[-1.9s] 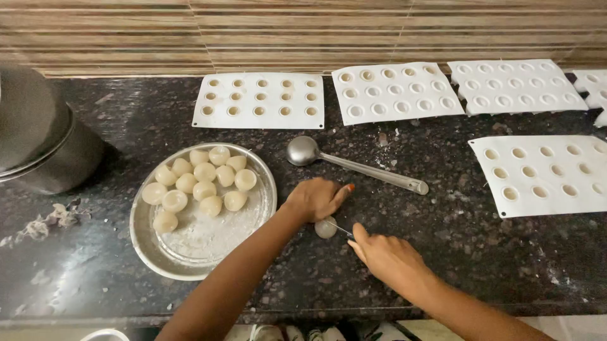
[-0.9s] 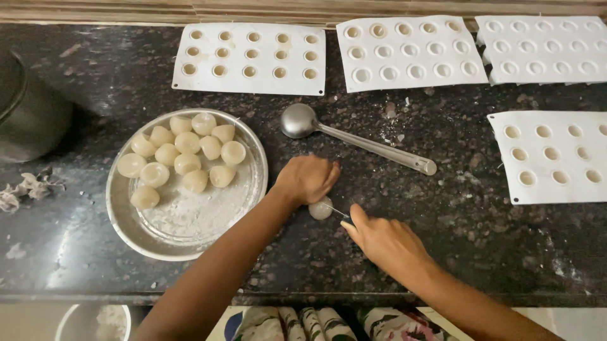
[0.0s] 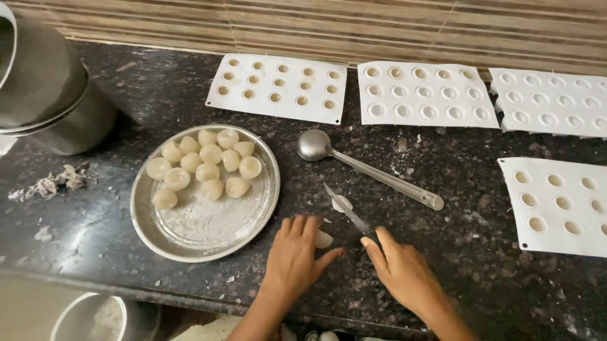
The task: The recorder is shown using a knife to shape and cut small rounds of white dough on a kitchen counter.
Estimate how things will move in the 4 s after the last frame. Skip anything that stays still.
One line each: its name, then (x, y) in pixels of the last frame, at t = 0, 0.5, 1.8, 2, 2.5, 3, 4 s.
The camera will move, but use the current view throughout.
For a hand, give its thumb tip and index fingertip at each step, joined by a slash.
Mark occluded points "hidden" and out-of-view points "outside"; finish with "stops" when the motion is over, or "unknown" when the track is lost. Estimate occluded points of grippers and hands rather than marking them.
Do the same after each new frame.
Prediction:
small knife with blue handle: (366, 230) (380, 233) (368, 254) (369, 252) (370, 250) (371, 253) (387, 247)
thin white dough slice: (341, 204) (349, 214) stops
left hand: (336, 244)/(318, 227) (326, 252)/(318, 213) (387, 182)/(374, 186) (381, 186)/(376, 184) (382, 188)/(367, 199) (385, 190)/(370, 199) (298, 206)/(307, 210)
right hand: (367, 243)/(376, 246) (372, 237)/(382, 237) (368, 269)/(382, 275) (369, 266)/(384, 269) (369, 264)/(383, 263) (370, 264)/(384, 266) (387, 261)/(395, 261)

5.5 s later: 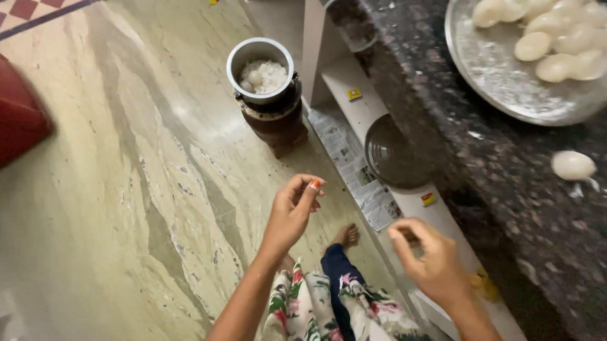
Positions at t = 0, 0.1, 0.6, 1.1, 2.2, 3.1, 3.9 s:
small knife with blue handle: hidden hidden hidden hidden outside outside (596, 247)
thin white dough slice: hidden hidden hidden hidden (594, 206) (545, 220) (545, 220)
left hand: (316, 186)/(323, 185) (327, 191)/(334, 190) (328, 180)/(333, 176) (370, 163)/(376, 160) (559, 181)/(569, 168) outside (588, 192)/(584, 197)
right hand: (393, 236)/(393, 228) (362, 236)/(361, 233) (374, 198)/(377, 188) (384, 169)/(399, 163) (587, 186)/outside (590, 254)/(601, 252) (577, 257)/(585, 255)

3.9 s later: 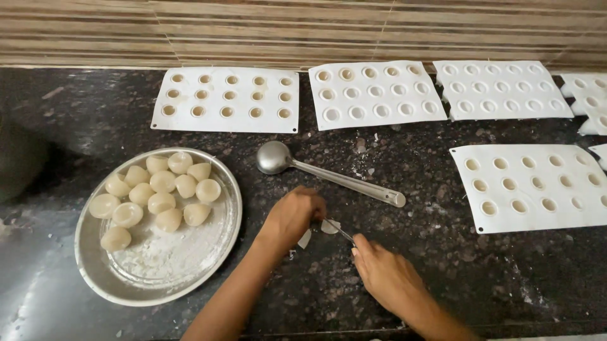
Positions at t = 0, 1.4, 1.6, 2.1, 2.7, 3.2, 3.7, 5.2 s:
small knife with blue handle: (352, 241) (350, 241) (349, 240) (359, 245) (352, 240) (359, 231) (366, 236) (356, 235)
thin white dough slice: (330, 226) (330, 226) (330, 226) (338, 223) (331, 229) (330, 239) (341, 225) (341, 225)
left hand: (315, 214)/(317, 217) (312, 217)/(320, 217) (311, 216)/(321, 215) (320, 217)/(311, 183) (332, 226)/(341, 209) (332, 234)/(328, 233) (333, 241)/(321, 212) (340, 192)/(341, 186)
right hand: (354, 254)/(358, 241) (354, 255)/(362, 250) (353, 255)/(361, 251) (357, 251)/(360, 257) (339, 244)/(344, 251) (356, 235)/(364, 237) (363, 248)/(364, 236) (363, 245)/(360, 233)

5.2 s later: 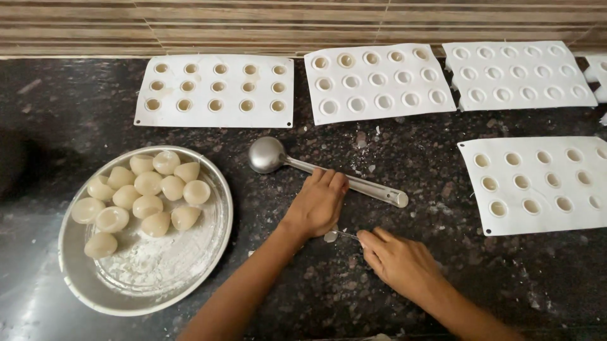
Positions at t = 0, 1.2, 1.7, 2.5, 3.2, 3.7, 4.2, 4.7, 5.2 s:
small knife with blue handle: (358, 239) (356, 234) (353, 231) (384, 233) (340, 227) (356, 237) stops
thin white dough slice: (330, 235) (330, 235) (330, 235) (330, 235) (330, 235) (330, 235) (330, 235) (283, 295) (267, 308)
left hand: (343, 193)/(344, 186) (337, 197)/(345, 186) (337, 200)/(342, 189) (357, 288)/(357, 234) (221, 312)/(223, 302) unknown
right hand: (366, 249)/(363, 236) (365, 246)/(361, 227) (364, 249)/(359, 229) (383, 243)/(385, 229) (331, 244)/(333, 220) (308, 263)/(305, 223) (298, 271)/(290, 242) (305, 259)/(296, 243) (294, 272)/(284, 245)

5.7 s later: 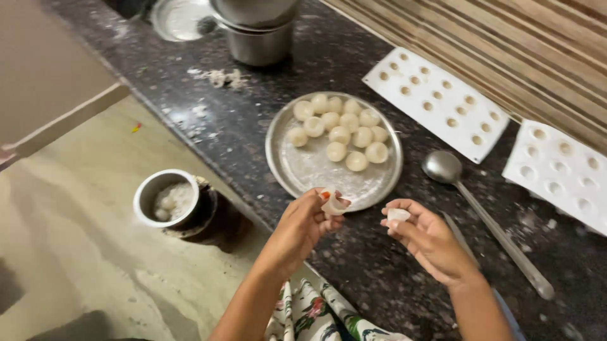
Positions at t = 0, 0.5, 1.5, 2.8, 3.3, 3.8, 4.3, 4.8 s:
small knife with blue handle: (478, 269) (479, 268) (480, 265) (475, 282) (469, 284) (458, 285) (452, 281) (454, 275)
translucent white dough round: (334, 205) (141, 206) (427, 242) (454, 241) (448, 242) (447, 244) (437, 244) (437, 244)
small white dough wedge: (399, 214) (198, 171) hidden hidden hidden hidden hidden hidden
left hand: (322, 196)/(335, 197) (115, 206)/(132, 196) (436, 247)/(420, 231) (463, 234)/(455, 224) (471, 228)/(473, 229) (466, 228)/(467, 229) (456, 224)/(464, 227) (456, 222)/(463, 227)
right hand: (391, 223)/(384, 210) (181, 177)/(183, 179) (489, 247)/(501, 239) (476, 293)/(487, 286) (475, 293)/(483, 289) (466, 298)/(472, 300) (470, 302)/(471, 297) (466, 292)/(469, 291)

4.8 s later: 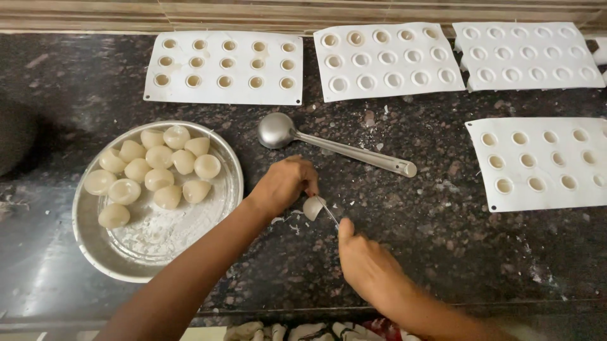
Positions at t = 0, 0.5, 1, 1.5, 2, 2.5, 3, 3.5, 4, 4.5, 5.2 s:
small knife with blue handle: (339, 225) (335, 227) (347, 230) (342, 228) (341, 227) (339, 220) (344, 222) (343, 224) (339, 216) (334, 212) (342, 220)
translucent white dough round: (313, 207) (313, 207) (307, 219) (308, 217) (308, 217) (308, 217) (308, 217) (308, 217) (308, 217) (308, 217) (305, 222)
left hand: (304, 189)/(311, 191) (297, 190)/(308, 191) (287, 213)/(298, 205) (315, 190)/(316, 182) (331, 168)/(324, 174) (331, 172)/(317, 190) (335, 168)/(316, 189) (334, 169)/(315, 189) (328, 165)/(314, 185) (313, 147)/(314, 172) (315, 229)/(295, 220)
right hand: (348, 241)/(353, 235) (344, 242)/(349, 233) (347, 242)/(357, 230) (345, 241)/(356, 231) (343, 239)/(355, 229) (345, 235)/(356, 226) (344, 234)/(357, 226) (343, 234)/(356, 224) (342, 227)/(353, 222) (335, 220)/(348, 215) (341, 234)/(356, 234)

